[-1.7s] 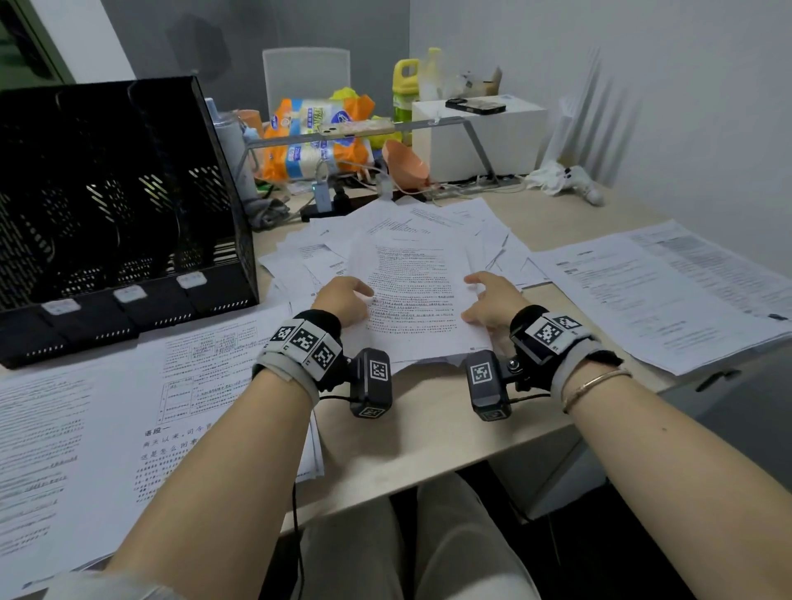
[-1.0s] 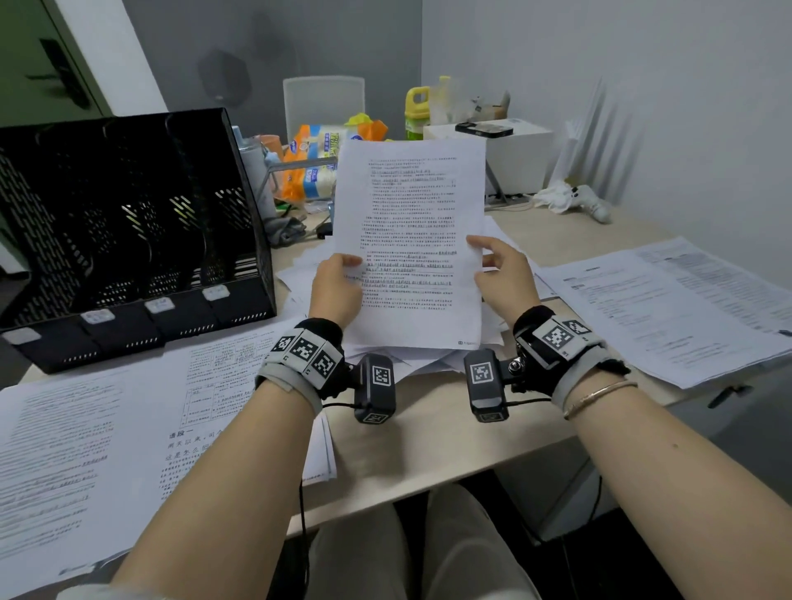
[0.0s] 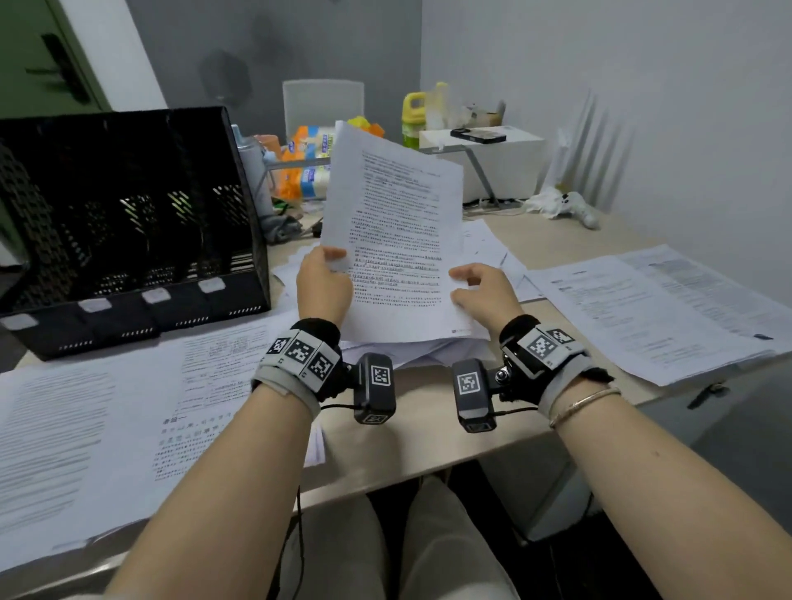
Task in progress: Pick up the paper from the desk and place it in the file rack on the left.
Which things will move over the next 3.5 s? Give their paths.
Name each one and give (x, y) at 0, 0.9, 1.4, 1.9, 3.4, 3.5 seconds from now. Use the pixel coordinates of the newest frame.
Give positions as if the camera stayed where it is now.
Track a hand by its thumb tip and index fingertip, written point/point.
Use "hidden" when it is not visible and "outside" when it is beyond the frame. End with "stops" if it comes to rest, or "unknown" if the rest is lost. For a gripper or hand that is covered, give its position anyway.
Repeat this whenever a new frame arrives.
white sheet with dense text: (398, 238) (166, 291) (5, 385) outside outside outside
left hand: (331, 280)/(341, 254) (99, 328)/(127, 304) outside outside (163, 369)/(145, 330) (182, 362)/(168, 324)
right hand: (458, 292)/(450, 272) (275, 289)/(262, 270) (143, 360)/(132, 346) (106, 409)/(103, 395) (169, 383)/(191, 334) (195, 374)/(212, 329)

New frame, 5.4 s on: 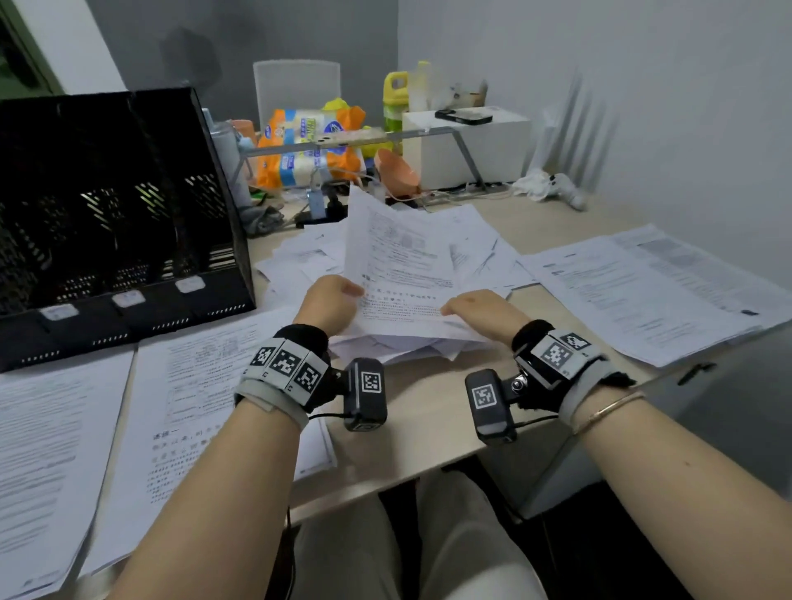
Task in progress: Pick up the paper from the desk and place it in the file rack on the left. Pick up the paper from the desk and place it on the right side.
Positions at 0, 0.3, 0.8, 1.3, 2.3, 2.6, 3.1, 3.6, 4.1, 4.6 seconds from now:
white sheet with table and large headings: (402, 272) (430, 224) (435, 227) (344, 231) (167, 346) (185, 393) (213, 411) (204, 406) stops
left hand: (339, 301)/(362, 289) (367, 276)/(377, 254) (367, 278)/(380, 255) (282, 282)/(293, 256) (55, 417)/(95, 372) (99, 439)/(111, 418) (206, 424)/(191, 389) (240, 453)/(225, 397) (292, 350)/(268, 299) (385, 301)/(369, 270)
right hand: (445, 309)/(449, 318) (495, 305)/(505, 272) (503, 298)/(498, 283) (423, 290)/(425, 248) (270, 333)/(255, 321) (283, 369)/(274, 360) (297, 388)/(291, 376) (273, 415)/(255, 383) (306, 364)/(297, 335) (434, 307)/(435, 272)

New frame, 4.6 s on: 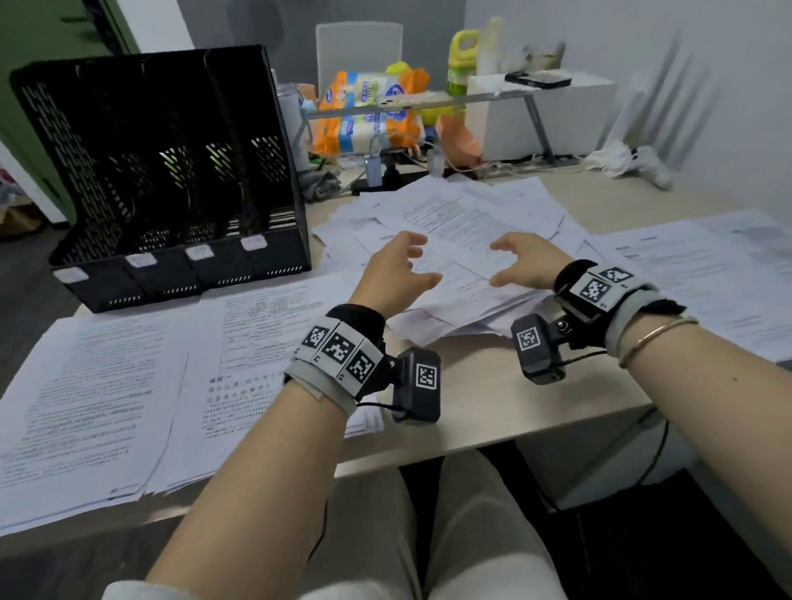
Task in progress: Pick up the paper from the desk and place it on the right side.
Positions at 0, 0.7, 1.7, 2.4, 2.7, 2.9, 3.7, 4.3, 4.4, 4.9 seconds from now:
white sheet with dense text: (455, 225) (455, 225) (455, 225) (455, 225) (455, 219) (455, 218) (455, 171) (463, 167) (457, 159) (465, 133)
left hand: (440, 271)/(425, 238) (456, 303)/(437, 273) (454, 314)/(445, 300) (457, 305)/(444, 301) (456, 283)/(441, 283) (458, 275)/(442, 271) (449, 190)/(444, 137) (378, 105)/(364, 106) (368, 118)/(315, 82) (389, 168)/(375, 162)
right hand: (489, 283)/(492, 246) (501, 278)/(500, 264) (484, 285)/(498, 266) (482, 288)/(503, 277) (486, 281)/(500, 273) (495, 268)/(497, 265) (443, 170)/(450, 134) (524, 99)/(516, 108) (538, 88)/(524, 99) (552, 125)/(538, 122)

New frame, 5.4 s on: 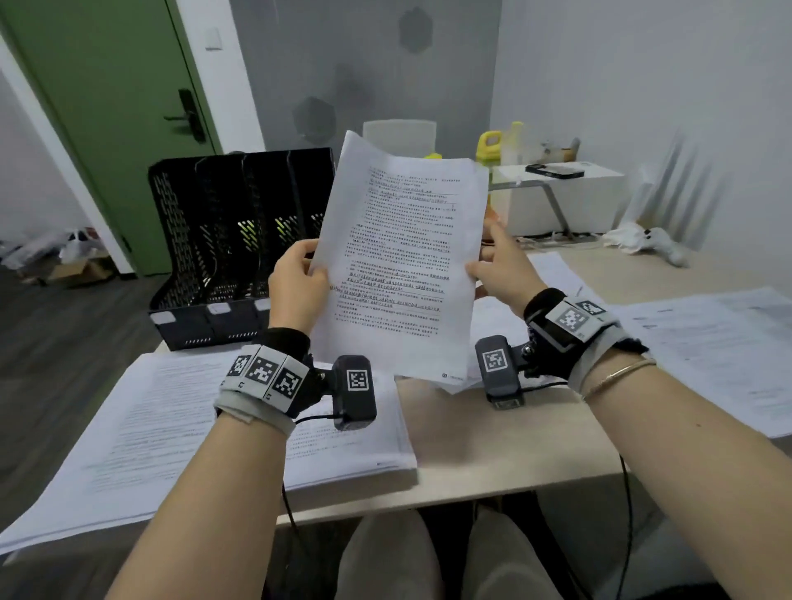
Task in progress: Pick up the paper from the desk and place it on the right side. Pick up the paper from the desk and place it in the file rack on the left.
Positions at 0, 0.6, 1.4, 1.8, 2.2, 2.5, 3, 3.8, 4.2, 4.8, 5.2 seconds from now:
white sheet with dense text: (400, 257) (251, 323) (172, 422) (172, 429) stops
left hand: (316, 266)/(325, 243) (148, 341)/(166, 322) (62, 412)/(62, 387) (182, 414)/(177, 401) (197, 427)/(185, 416) (213, 395)/(200, 389) (359, 339)/(350, 331) (449, 355)/(435, 357) (452, 356)/(436, 349) (453, 331)/(428, 323) (450, 341)/(456, 348)
right hand: (467, 268)/(465, 224) (316, 319)/(314, 287) (236, 391)/(247, 359) (227, 408)/(242, 370) (229, 421)/(241, 380) (245, 382)/(259, 353) (380, 339)/(385, 324) (473, 383)/(472, 351) (477, 392)/(472, 353) (476, 347)/(484, 360) (462, 359)/(470, 370)

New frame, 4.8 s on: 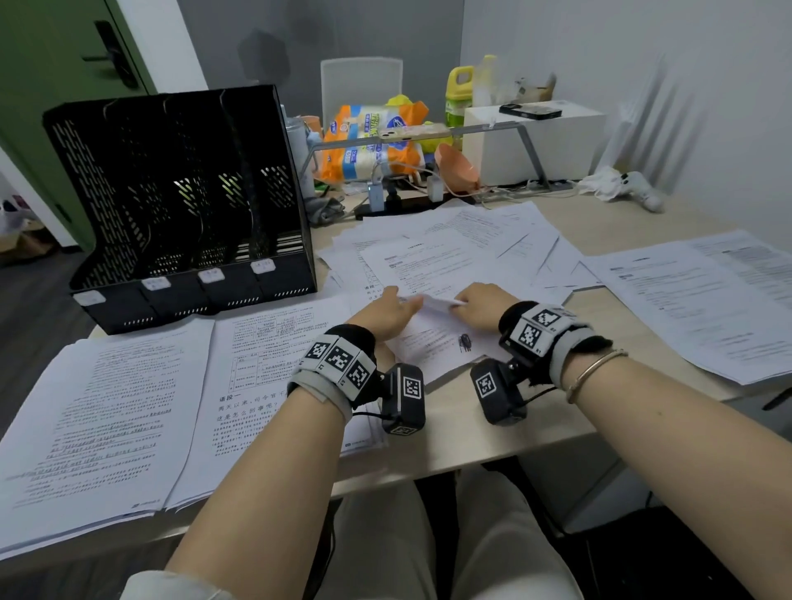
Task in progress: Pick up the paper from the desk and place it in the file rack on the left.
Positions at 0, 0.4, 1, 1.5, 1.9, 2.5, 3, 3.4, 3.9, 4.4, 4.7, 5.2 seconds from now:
white sheet with sparse text and shaded headings: (433, 270) (426, 274) (420, 214) (439, 202) (531, 183) (687, 219) (753, 289) (702, 292) (719, 303) stops
left hand: (426, 294)/(399, 286) (423, 305)/(430, 311) (357, 277)/(384, 250) (396, 253)/(410, 235) (496, 246)/(506, 218) (646, 278)/(644, 239) (705, 318)/(693, 284) (706, 356)/(680, 333) (697, 330)/(677, 314) (586, 273)/(576, 263) (496, 260)/(487, 252) (406, 284)/(394, 279)
right hand: (452, 309)/(461, 323) (436, 325)/(446, 335) (492, 288)/(483, 282) (544, 245)/(532, 234) (607, 255)/(595, 242) (765, 289)/(756, 270) (791, 331)/(787, 315) (773, 340)/(782, 335) (769, 314)/(766, 312) (631, 270)/(618, 263) (537, 256)/(527, 254) (442, 290)/(439, 284)

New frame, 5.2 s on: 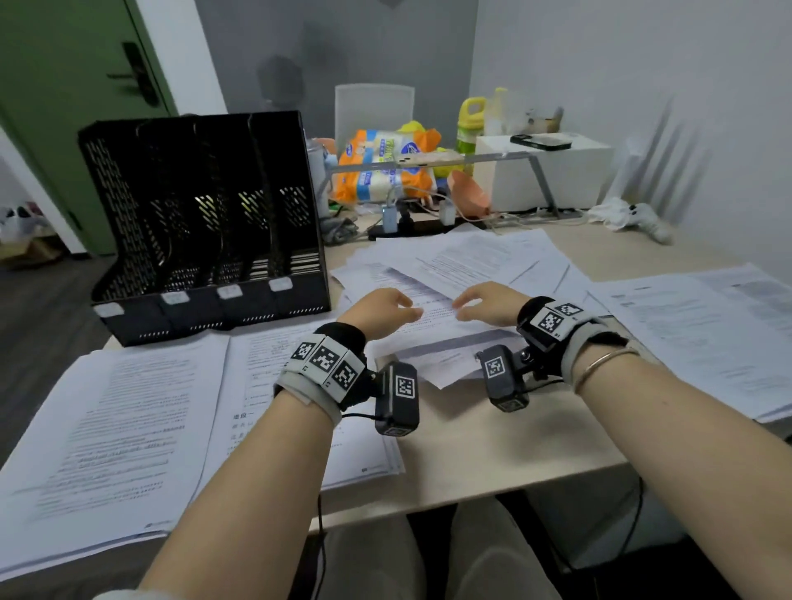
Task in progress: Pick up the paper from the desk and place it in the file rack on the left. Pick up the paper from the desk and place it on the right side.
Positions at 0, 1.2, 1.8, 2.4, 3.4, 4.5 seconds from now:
white sheet with dense text: (464, 262) (480, 304) (483, 244) (513, 246) (381, 217) (139, 360)
left hand: (423, 308)/(409, 302) (439, 327)/(446, 329) (411, 310)/(435, 282) (459, 311)/(484, 294) (292, 308)/(321, 282) outside/(29, 406)
right hand: (456, 315)/(452, 308) (559, 309)/(566, 339) (558, 324)/(544, 310) (584, 324)/(567, 319) (436, 301)/(418, 277) (196, 371)/(185, 359)

